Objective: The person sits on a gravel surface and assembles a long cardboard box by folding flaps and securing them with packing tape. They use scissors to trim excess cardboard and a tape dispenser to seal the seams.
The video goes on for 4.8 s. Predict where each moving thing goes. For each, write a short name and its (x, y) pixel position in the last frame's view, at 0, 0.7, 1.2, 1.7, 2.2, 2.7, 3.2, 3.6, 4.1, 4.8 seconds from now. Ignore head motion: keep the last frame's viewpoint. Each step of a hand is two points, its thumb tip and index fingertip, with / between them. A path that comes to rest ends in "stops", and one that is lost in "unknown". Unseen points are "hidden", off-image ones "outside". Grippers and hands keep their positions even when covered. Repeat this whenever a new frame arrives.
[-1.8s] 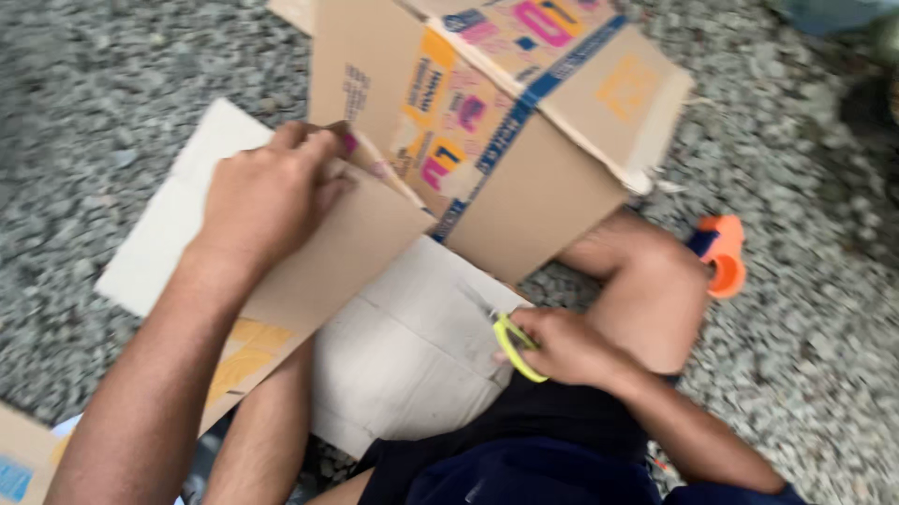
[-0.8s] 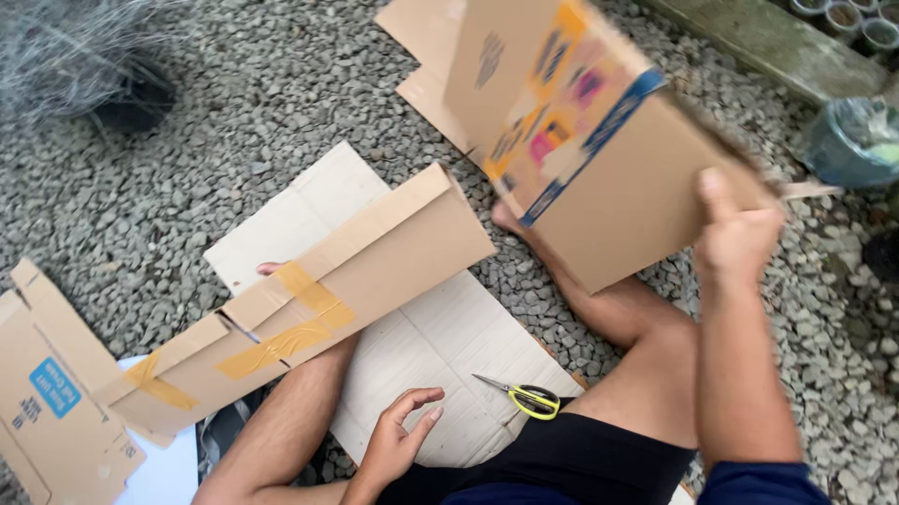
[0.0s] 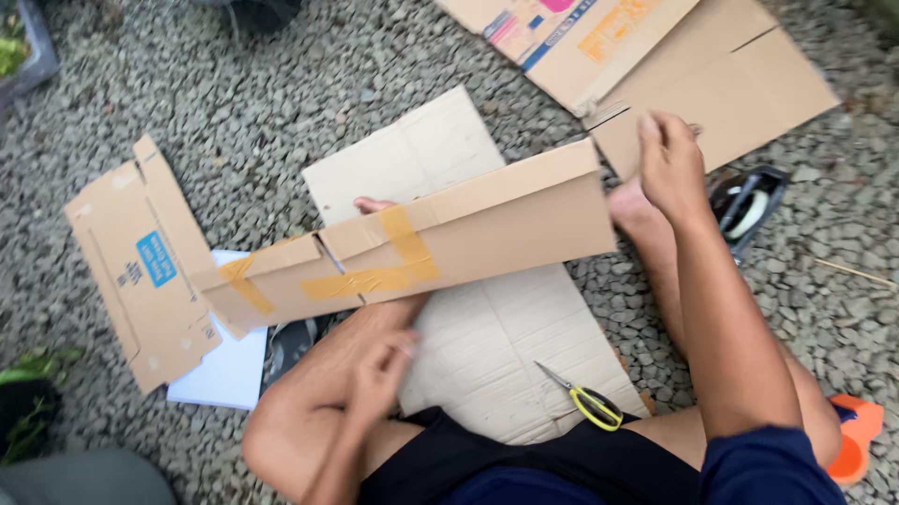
long taped cardboard box: (414, 241) (435, 234) (492, 142) (551, 155) (512, 225) (485, 217) (513, 219) (497, 225) (496, 242) (501, 257)
left hand: (406, 350)/(411, 346) (325, 272)/(318, 224) (382, 211)/(362, 157) (498, 190)/(500, 161) (482, 255)/(455, 209) (499, 264)/(446, 224) (466, 251)/(427, 222) (467, 250)/(458, 225) (476, 262)/(456, 240) (463, 286)/(462, 265)
right hand: (647, 127)/(653, 116) (441, 271)/(439, 258) (531, 179)/(508, 180) (547, 198)/(533, 179) (522, 264)/(516, 253) (501, 256)/(490, 262) (547, 259)/(513, 258) (531, 257)/(507, 262) (515, 260)/(545, 233) (540, 266)/(550, 245)

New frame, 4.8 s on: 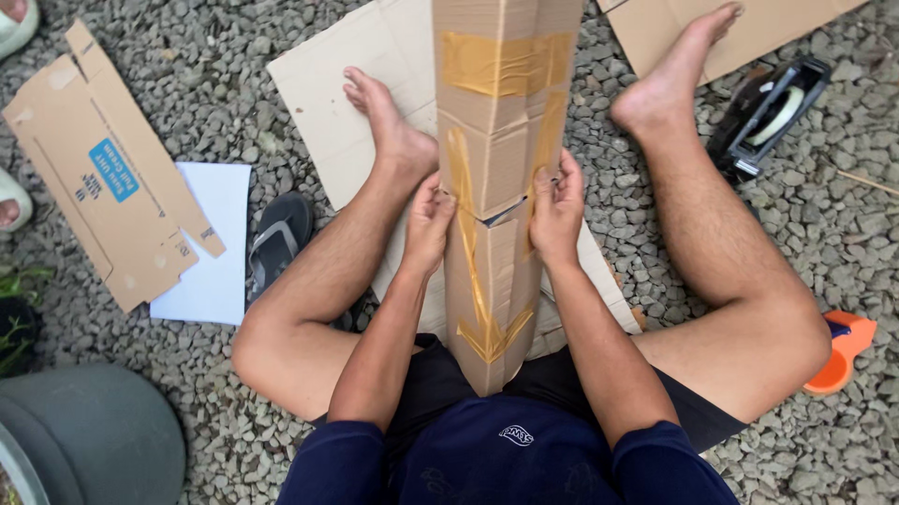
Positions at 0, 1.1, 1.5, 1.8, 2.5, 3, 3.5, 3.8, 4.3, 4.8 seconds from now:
long taped cardboard box: (497, 154) (571, 150) (628, 132) (623, 141) (620, 150) (624, 134) (638, 30) outside outside (667, 44)
left hand: (454, 194)/(452, 170) (507, 267)/(474, 160) (512, 241)/(490, 166) (521, 244)/(482, 171) (509, 222)/(492, 175) (504, 206)/(488, 158) (494, 141)/(488, 108) (491, 151)/(487, 116) (482, 167)/(476, 129) (500, 192)/(478, 125)
right hand: (541, 168)/(554, 145) (597, 203)/(604, 201) (617, 224)/(618, 207) (605, 228)/(609, 203) (620, 223)/(614, 192) (630, 210)/(634, 175) (644, 156)/(675, 107) (766, 151)/(811, 41) (601, 37)/outside (583, 32)/outside

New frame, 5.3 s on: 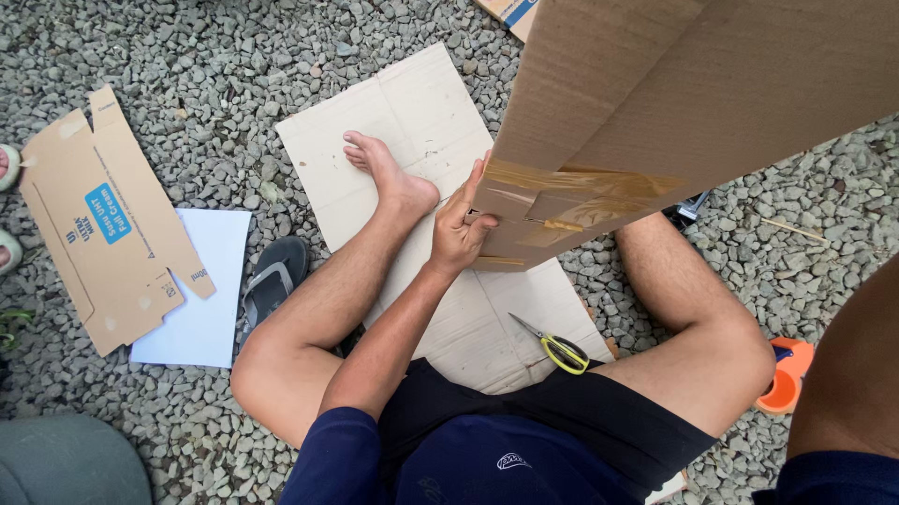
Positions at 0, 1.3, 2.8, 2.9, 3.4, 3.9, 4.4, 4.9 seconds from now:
long taped cardboard box: (646, 112) (640, 116) (616, 133) (618, 133) (598, 131) (606, 129) (613, 130) (604, 132)
left hand: (499, 223)/(479, 161) (525, 231)/(501, 142) (522, 245)/(540, 240) (520, 245)/(540, 238) (528, 266)/(547, 242) (531, 281)/(561, 267) (534, 270)/(560, 248) (492, 250)/(451, 198)
right hand: (547, 101)/(543, 55) (554, 98)/(551, 55) (566, 98)/(563, 57) stops

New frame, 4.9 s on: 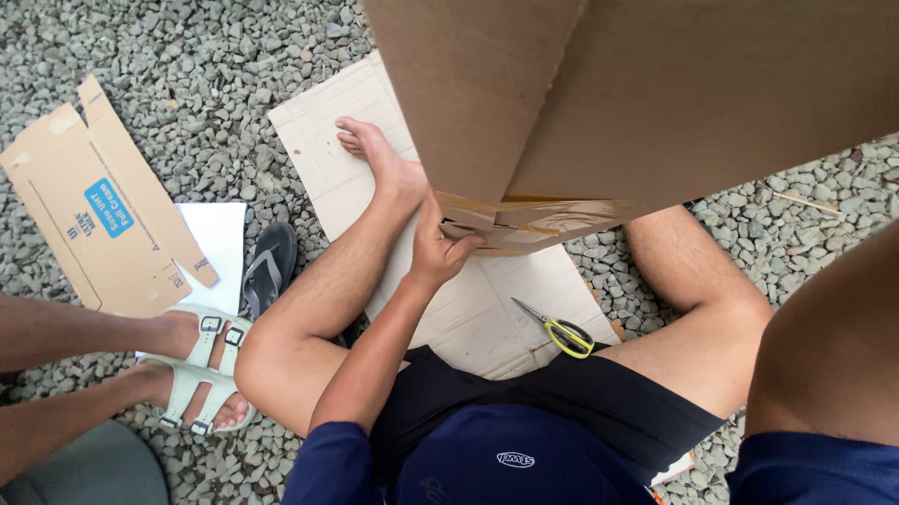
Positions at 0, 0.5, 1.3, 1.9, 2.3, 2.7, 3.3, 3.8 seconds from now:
long taped cardboard box: (597, 112) (583, 114) (535, 140) (473, 163) (474, 165) (475, 164) (475, 163) (476, 176)
left hand: (485, 238)/(442, 185) (476, 215)/(469, 187) (500, 179)/(461, 144) (456, 183)/(433, 182) (460, 177)/(437, 181) (469, 182)/(436, 151) (467, 191)/(434, 157) (463, 189)/(436, 156)
right hand: (556, 78)/(555, 36) (790, 124)/(801, 29) (581, 150)/(559, 134) (499, 155)/(484, 160) (496, 159)/(512, 155) (491, 184)/(502, 159) (487, 180)/(499, 157) (509, 225)/(513, 210)

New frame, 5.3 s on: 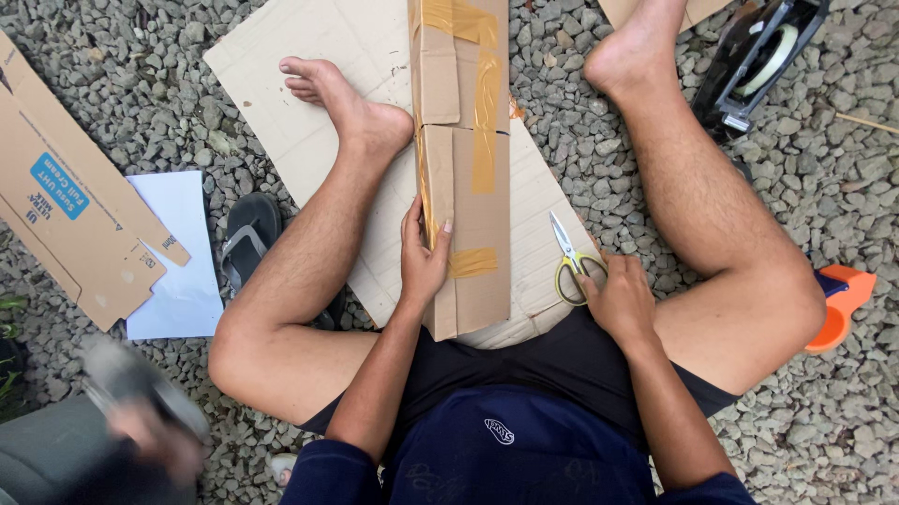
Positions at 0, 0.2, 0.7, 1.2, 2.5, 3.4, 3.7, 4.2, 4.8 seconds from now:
long taped cardboard box: (464, 126) (463, 123) (464, 114) (463, 112) (462, 92) (500, 8) outside outside (527, 17)
left hand: (447, 224)/(418, 194) (447, 222)/(418, 193) (420, 214)/(411, 194) (415, 189)/(414, 178) (455, 166)/(415, 149) (456, 111)/outside (432, 106)/outside (389, 73)/outside (415, 84)/(402, 9)
right hand: (583, 279)/(607, 256) (584, 265)/(609, 245) (687, 151)/(713, 135) (814, 300)/(858, 308) (502, 99)/(517, 91) (566, 7)/outside (545, 14)/outside (595, 113)/(572, 102) outside

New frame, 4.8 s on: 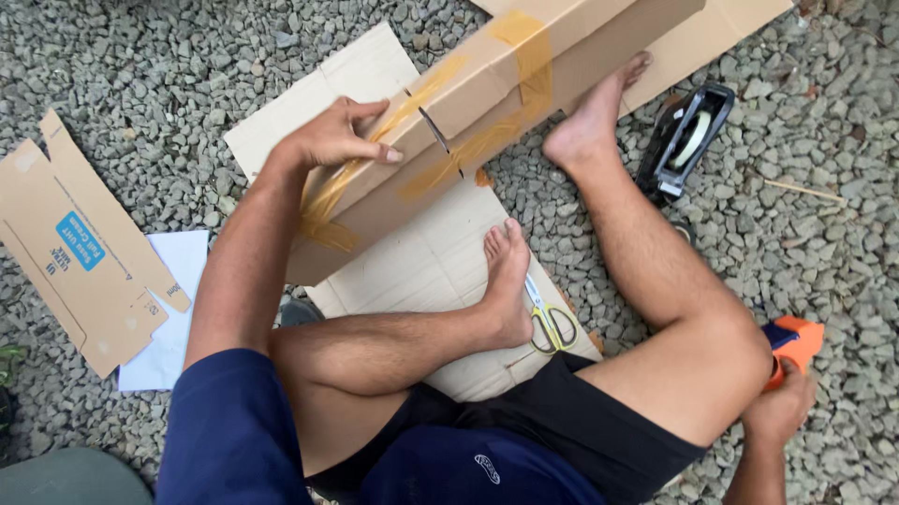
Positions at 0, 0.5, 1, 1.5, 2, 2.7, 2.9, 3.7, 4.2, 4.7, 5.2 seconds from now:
long taped cardboard box: (485, 112) (461, 88) (499, 95) (511, 113) (514, 122) (508, 114) stops
orange and blue tape dispenser: (789, 348) (796, 348) (834, 385) (846, 378) (707, 287) (542, 318) (537, 323) (491, 217) (496, 221) (500, 227) (495, 207)
left hand: (393, 163)/(386, 106) (377, 133)/(376, 89) (410, 196)/(391, 103) (437, 208)/(415, 126) (438, 216)/(420, 142) (467, 241)/(490, 250) (478, 260)/(487, 261) (429, 94)/(425, 99) (429, 109)/(396, 68) (431, 194)/(425, 112) (423, 221)/(415, 124)
right hand: (663, 27)/(626, 43) (640, 32)/(591, 39) (586, 24)/(537, 26) (484, 80)/(491, 43) (542, 166)/(550, 136) (512, 331)/(526, 306) (508, 335)/(520, 306) (456, 230)/(473, 216) (460, 234)/(478, 220) (466, 240)/(483, 227) (452, 221)/(478, 203)

